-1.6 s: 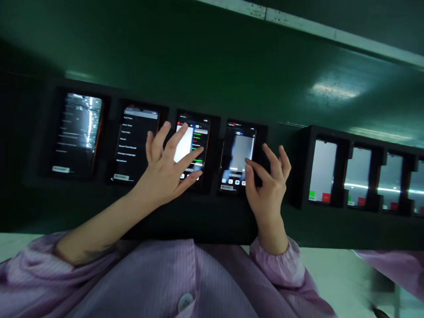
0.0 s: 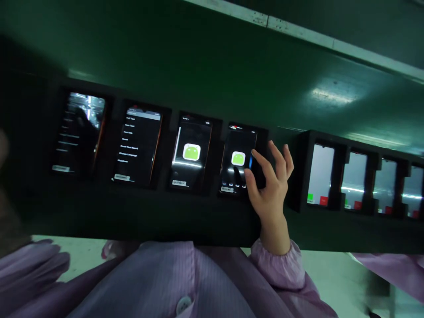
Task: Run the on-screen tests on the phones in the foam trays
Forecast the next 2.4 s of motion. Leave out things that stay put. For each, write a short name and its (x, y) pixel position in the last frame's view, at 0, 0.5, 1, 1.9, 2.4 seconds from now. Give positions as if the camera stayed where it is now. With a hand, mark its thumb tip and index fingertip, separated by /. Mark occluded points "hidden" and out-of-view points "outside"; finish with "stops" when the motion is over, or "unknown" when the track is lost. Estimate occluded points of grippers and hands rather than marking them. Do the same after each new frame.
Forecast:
black foam tray holding four phones: (163, 150) hidden hidden (200, 156) (200, 154)
right hand: (246, 168)/(250, 150) (242, 158)/(246, 142) (212, 153)/(215, 139) (189, 145)/(180, 132) (176, 175)/(163, 169)

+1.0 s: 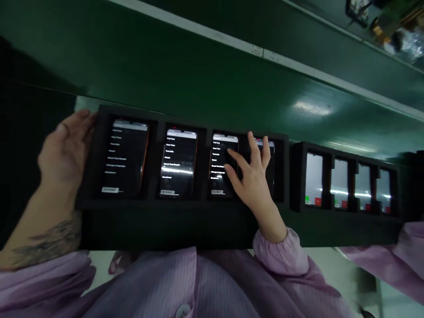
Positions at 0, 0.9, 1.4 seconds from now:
right hand: (226, 165)/(227, 152) (212, 160)/(202, 148) (197, 186)/(185, 180)

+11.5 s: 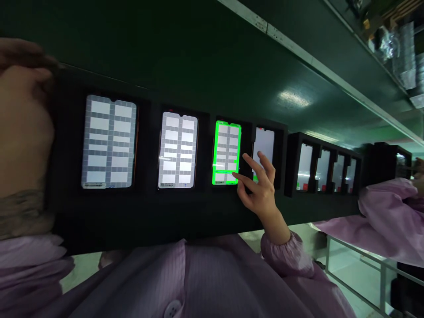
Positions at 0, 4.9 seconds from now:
right hand: (240, 179)/(230, 175) (232, 182)/(223, 176)

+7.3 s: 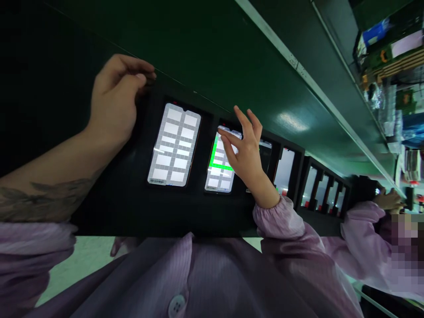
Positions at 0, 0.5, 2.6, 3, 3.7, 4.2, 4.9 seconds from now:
right hand: (223, 136)/(215, 130) (238, 140)/(229, 133) (210, 193)/(203, 186) (213, 180)/(206, 171) (233, 187)/(226, 183) (224, 195)/(215, 191) (235, 139)/(227, 131)

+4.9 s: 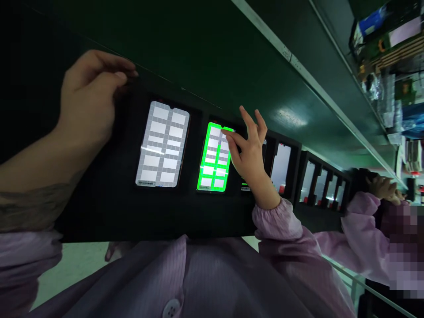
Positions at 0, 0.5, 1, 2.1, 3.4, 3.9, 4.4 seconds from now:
right hand: (228, 136)/(220, 128) (220, 144)/(210, 137) (237, 147)/(228, 146) (230, 165)/(219, 160) (209, 131)/(197, 124) (181, 113)/(173, 111) (153, 115)/(152, 115)

